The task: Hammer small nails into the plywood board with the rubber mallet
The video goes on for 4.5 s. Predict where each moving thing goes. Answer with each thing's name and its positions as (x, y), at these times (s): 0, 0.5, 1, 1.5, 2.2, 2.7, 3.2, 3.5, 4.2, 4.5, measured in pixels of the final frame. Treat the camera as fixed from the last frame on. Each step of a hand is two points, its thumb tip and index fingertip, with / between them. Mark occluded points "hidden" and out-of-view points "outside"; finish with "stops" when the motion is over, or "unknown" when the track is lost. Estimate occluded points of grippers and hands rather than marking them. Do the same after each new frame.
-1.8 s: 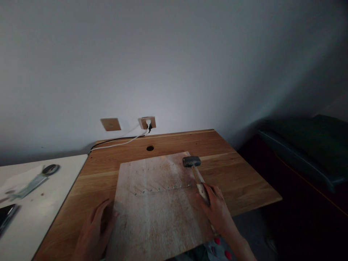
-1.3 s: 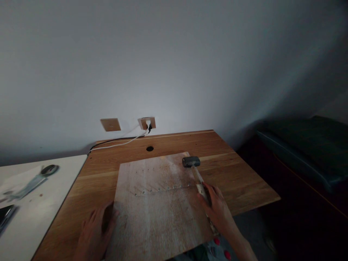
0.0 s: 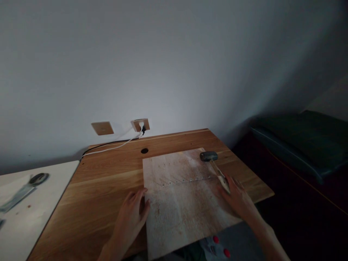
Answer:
rubber mallet with pale handle: (222, 179) (240, 170) (243, 168) (236, 172) (189, 186) (185, 184) stops
plywood board: (184, 194) (206, 181) (209, 180) (201, 183) (151, 199) (146, 199) stops
bunch of small nails: (186, 181) (186, 181) (186, 181) (186, 181) (186, 181) (150, 186) stops
left hand: (146, 199)/(148, 193) (175, 196)/(179, 192) (179, 195)/(182, 187) (171, 199)/(172, 191) (110, 217)/(112, 210) (120, 197)/(125, 188) (130, 190)/(136, 187) (131, 190)/(136, 194) (137, 189)/(138, 197) (135, 188)/(140, 192)
right hand: (221, 184)/(220, 173) (238, 174)/(236, 163) (240, 171)/(241, 163) (234, 176)/(232, 167) (192, 192)/(190, 180) (176, 187)/(171, 178) (172, 181)/(162, 180) (170, 182)/(164, 187) (162, 185)/(159, 189) (161, 185)/(157, 189)

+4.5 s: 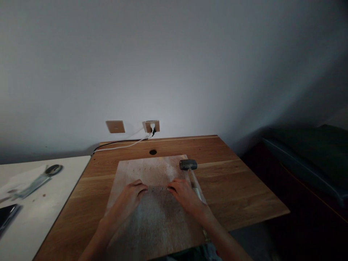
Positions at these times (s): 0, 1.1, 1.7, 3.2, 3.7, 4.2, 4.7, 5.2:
rubber mallet with pale handle: (196, 188) (196, 188) (196, 188) (172, 188) (120, 195) stops
plywood board: (154, 200) (154, 200) (154, 200) (154, 200) (153, 202) (107, 204) (107, 205) (158, 204)
left hand: (145, 189)/(149, 193) (154, 191)/(160, 194) (160, 189)/(160, 191) (150, 191)/(155, 178) (112, 223)/(114, 206) (67, 211)/(55, 205) (64, 211)/(53, 211) (112, 216)/(113, 208)
right hand: (170, 188)/(165, 192) (166, 189)/(161, 190) (165, 188)/(162, 191) (170, 191)/(169, 180) (191, 190)/(188, 183) (147, 202)/(148, 191) (150, 202)/(147, 193) (198, 191)/(196, 187)

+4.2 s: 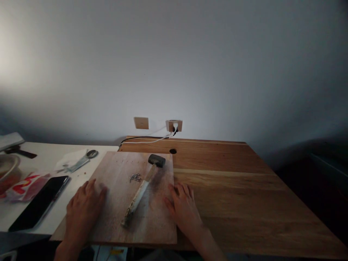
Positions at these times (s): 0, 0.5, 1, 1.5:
rubber mallet with pale handle: (145, 185) (145, 185) (145, 185) (204, 200)
plywood board: (132, 190) (131, 191) (177, 202) (185, 207)
bunch of small nails: (135, 178) (135, 178) (135, 178) (193, 199)
left hand: (103, 189)/(94, 181) (101, 188)/(92, 186) (136, 202)/(136, 195) (175, 198)/(187, 195)
right hand: (168, 197)/(168, 186) (170, 198)/(167, 188) (222, 199)/(219, 194) (201, 215)/(206, 220)

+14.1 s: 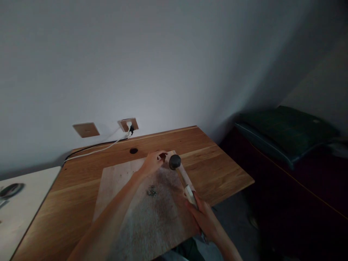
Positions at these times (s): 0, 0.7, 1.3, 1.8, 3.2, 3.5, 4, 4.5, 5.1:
rubber mallet with pale handle: hidden (187, 188) (187, 189) (188, 179) hidden (190, 184) stops
small metal nail: hidden hidden hidden hidden hidden (159, 179) (157, 161) stops
left hand: (162, 160)/(168, 157) (160, 164)/(166, 162) (162, 164)/(168, 162) (165, 163)/(168, 156) (148, 190)/(151, 188) (147, 191)/(155, 189) (154, 165)/(157, 162) (157, 164)/(160, 163) (157, 164)/(161, 163)

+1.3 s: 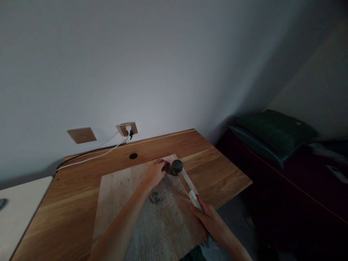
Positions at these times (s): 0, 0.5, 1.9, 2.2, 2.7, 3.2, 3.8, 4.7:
rubber mallet with pale handle: (191, 194) (193, 184) hidden (193, 189) (194, 190) (194, 190) (195, 190) (178, 186)
small metal nail: hidden hidden hidden (162, 185) (158, 167) stops
left hand: (163, 168)/(169, 167) (166, 168)/(169, 160) (151, 197)/(154, 195) (151, 198)/(158, 196) (155, 171)/(158, 167) (159, 169)/(161, 168) (159, 169)/(162, 168) (159, 170)/(162, 161)
right hand: (189, 205)/(189, 206) (190, 191)/(194, 198) unknown

